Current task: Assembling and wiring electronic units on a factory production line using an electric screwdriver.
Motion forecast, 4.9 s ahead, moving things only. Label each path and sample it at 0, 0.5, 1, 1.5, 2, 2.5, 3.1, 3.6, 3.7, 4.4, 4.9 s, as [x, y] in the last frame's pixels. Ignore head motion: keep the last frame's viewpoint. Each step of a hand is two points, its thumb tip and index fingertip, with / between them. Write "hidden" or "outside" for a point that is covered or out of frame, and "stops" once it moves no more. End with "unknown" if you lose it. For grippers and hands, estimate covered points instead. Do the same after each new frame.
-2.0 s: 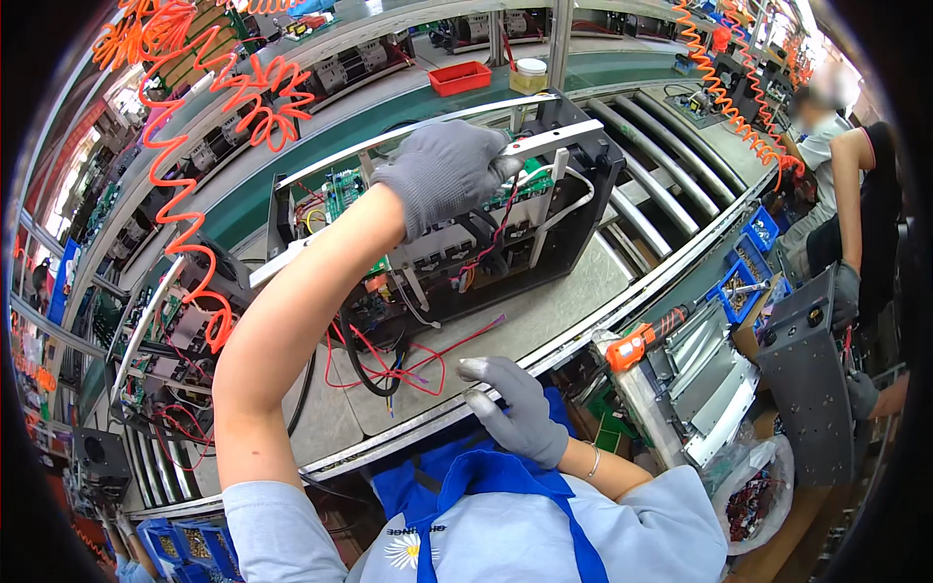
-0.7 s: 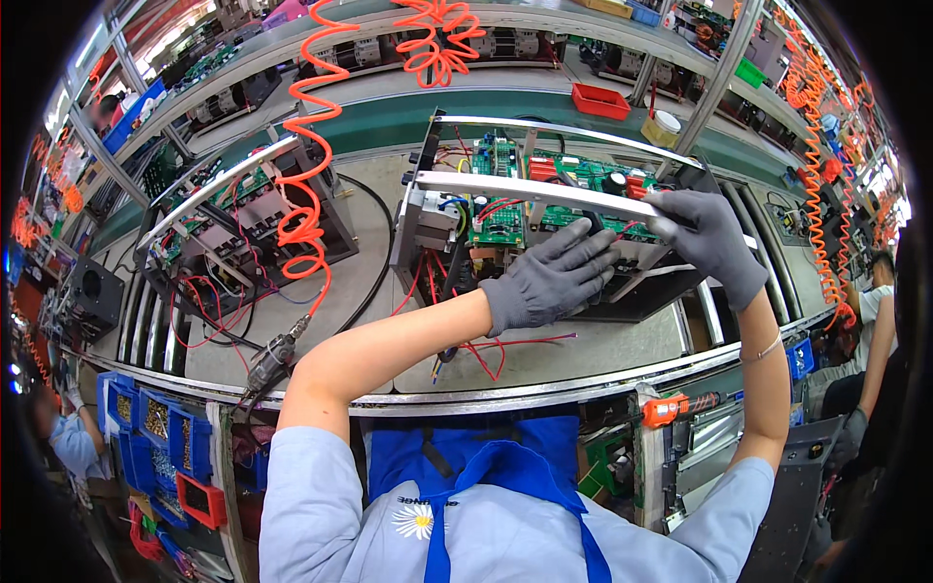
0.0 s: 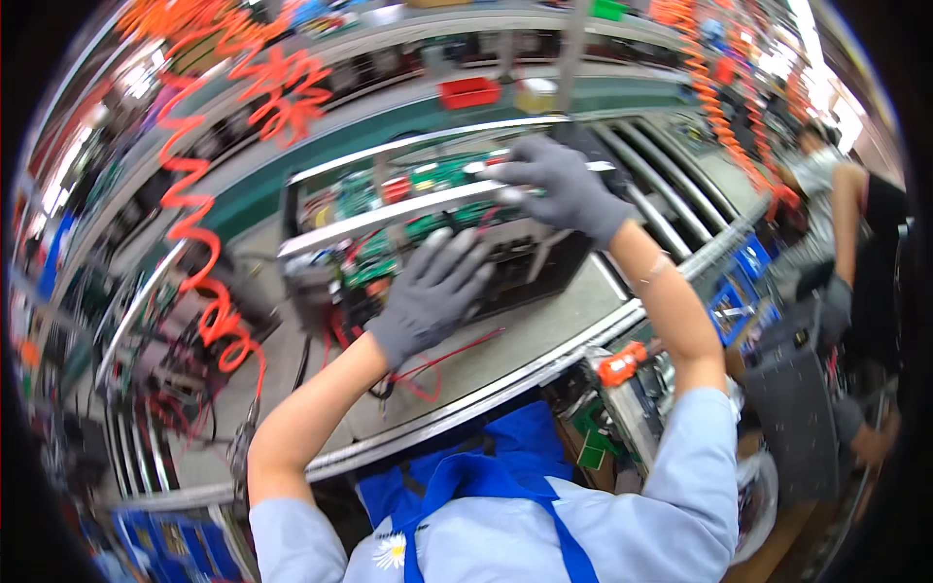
silver metal crossbar: [434, 203] [436, 200] [456, 190] stops
brass bolt: hidden hidden hidden hidden hidden hidden hidden hidden [455, 361] [584, 185] hidden
left hand: [476, 298]/[489, 264] [480, 312]/[492, 275] [256, 463]/[228, 455] [185, 519]/[181, 515] [189, 511]/[187, 517] [164, 529]/[164, 526] [179, 462]/[198, 460] [433, 369]/[452, 367] [447, 365]/[461, 364] [470, 375]/[477, 362] [458, 390]/[473, 380]
right hand: [508, 197]/[492, 174] [490, 196]/[476, 151] [492, 207]/[487, 158] [412, 339]/[417, 299] [393, 353]/[397, 315] [397, 350]/[402, 312] [394, 399]/[383, 361] [456, 385]/[456, 355] [467, 382]/[468, 352] [584, 201]/[591, 191] [584, 192]/[600, 187]

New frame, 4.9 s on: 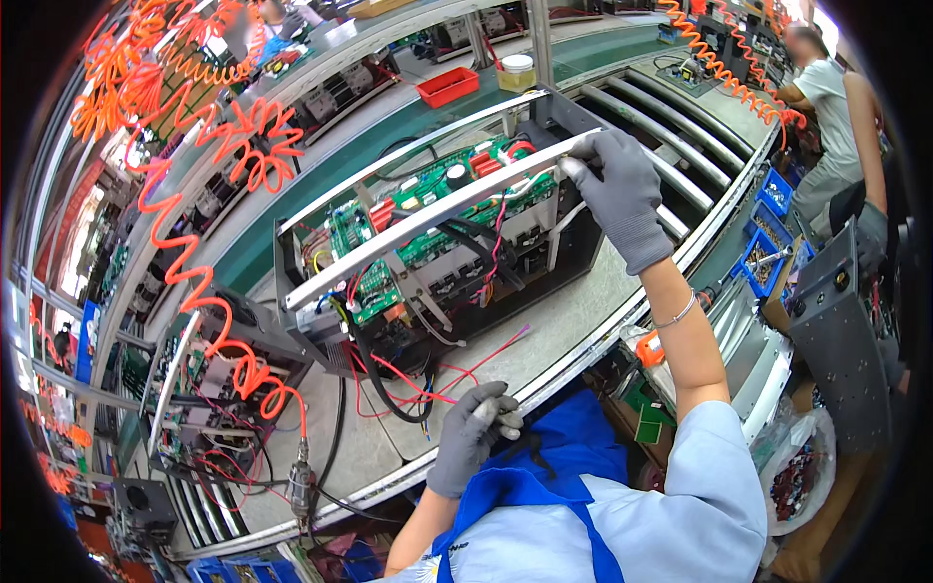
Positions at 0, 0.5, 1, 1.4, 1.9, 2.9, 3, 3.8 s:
silver metal crossbar: [442, 206] [442, 206] [442, 206] [442, 206] [433, 204] [402, 222] stops
pneumatic screwdriver with orange hose: [300, 488] [300, 488] [300, 488] [300, 488] [300, 488] [300, 488] [300, 488] [288, 534]
left hand: [485, 399]/[501, 384] [430, 389]/[446, 352] [503, 418]/[469, 365] [446, 392]/[410, 342] [361, 264]/[353, 237] [374, 318]/[326, 282] [333, 385]/[281, 370] [331, 474]/[321, 466]
right hand: [570, 164]/[585, 154] [507, 275]/[506, 225] [484, 369]/[482, 364] [463, 337]/[458, 328] [412, 256]/[417, 243] [462, 313]/[463, 309] [504, 356]/[504, 355] [390, 480]/[348, 444]

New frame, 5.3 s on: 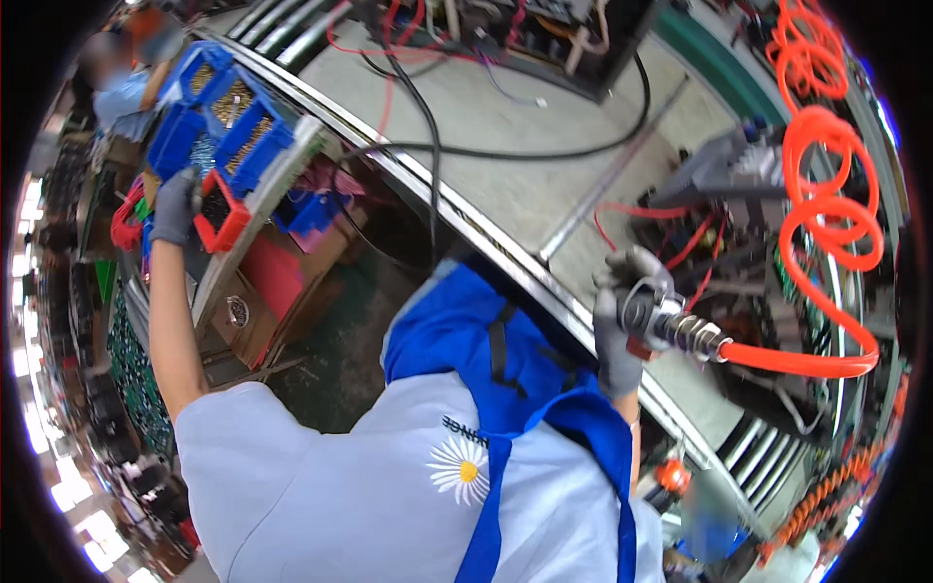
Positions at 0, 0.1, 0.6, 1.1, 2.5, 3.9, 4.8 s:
silver metal crossbar: [841, 321] [841, 321] [841, 321] [841, 321] [806, 287] [802, 274] [824, 317]
pneumatic screwdriver with orange hose: [656, 318] [664, 319] [755, 517] [732, 527] hidden hidden [727, 430]
left hand: [196, 169]/[204, 164] [210, 142]/[226, 129] [612, 293]/[622, 302] [660, 308]/[657, 321] [817, 417]/[827, 415] [822, 420]/[832, 420] [554, 283]/[561, 290]
right hand: [609, 286]/[633, 253] [610, 282]/[636, 252] [723, 512]/[781, 485] [728, 515]/[770, 503] unknown

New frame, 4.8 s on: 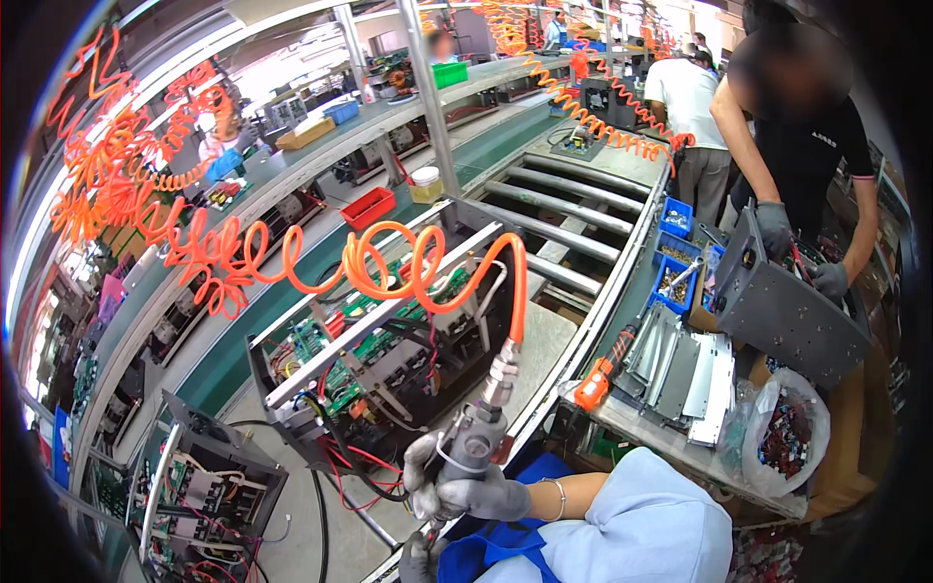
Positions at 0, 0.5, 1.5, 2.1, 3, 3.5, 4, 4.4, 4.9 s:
pneumatic screwdriver with orange hose: [469, 442] [507, 484] [607, 422] [626, 399] [618, 407] [577, 401] [386, 349] [356, 341] [315, 308]
yellow-green ground wire with ring terminal: hidden hidden hidden [322, 338] [298, 370] [307, 373] [326, 377] stops
left hand: [409, 541]/[425, 526] [407, 532]/[430, 524] [341, 447]/[358, 426] [317, 358]/[329, 356] [299, 389]/[310, 350] [301, 382]/[305, 356] [315, 397]/[331, 390] [312, 394]/[332, 393] [308, 387]/[310, 391]
right hand: [445, 492]/[411, 452] [479, 524]/[445, 478] [615, 451]/[614, 375] [624, 423]/[618, 355] [613, 426]/[592, 357] [584, 418]/[566, 313] [366, 360]/[314, 268] [339, 351]/[283, 278] [276, 326]/[239, 280]

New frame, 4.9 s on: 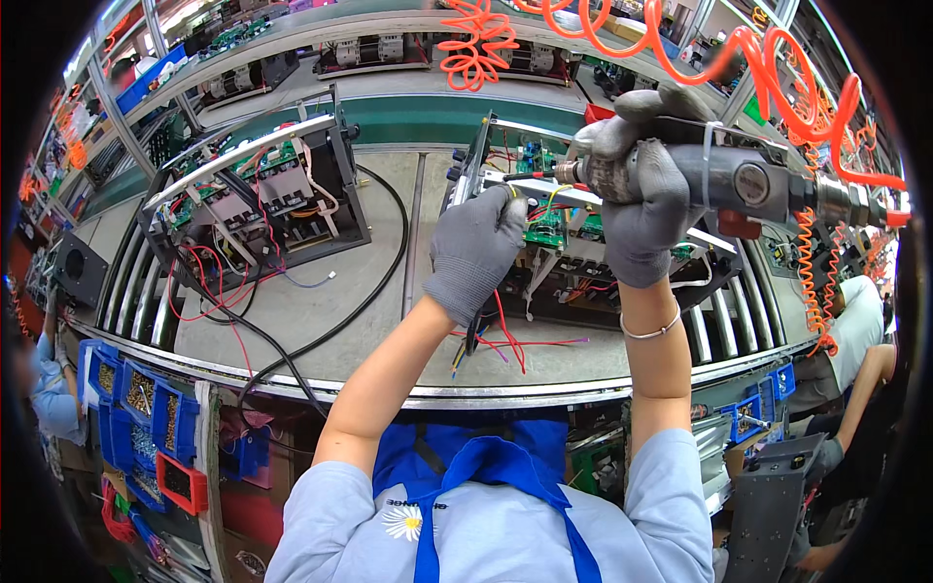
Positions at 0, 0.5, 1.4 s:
pneumatic screwdriver with orange hose: [700, 178] [692, 144] [685, 137]
left hand: [522, 200]/[511, 204] [530, 211]/[475, 147] [570, 242]/[483, 183]
right hand: [649, 147]/[651, 86] [648, 127]/[636, 68] [664, 123]/[648, 66]

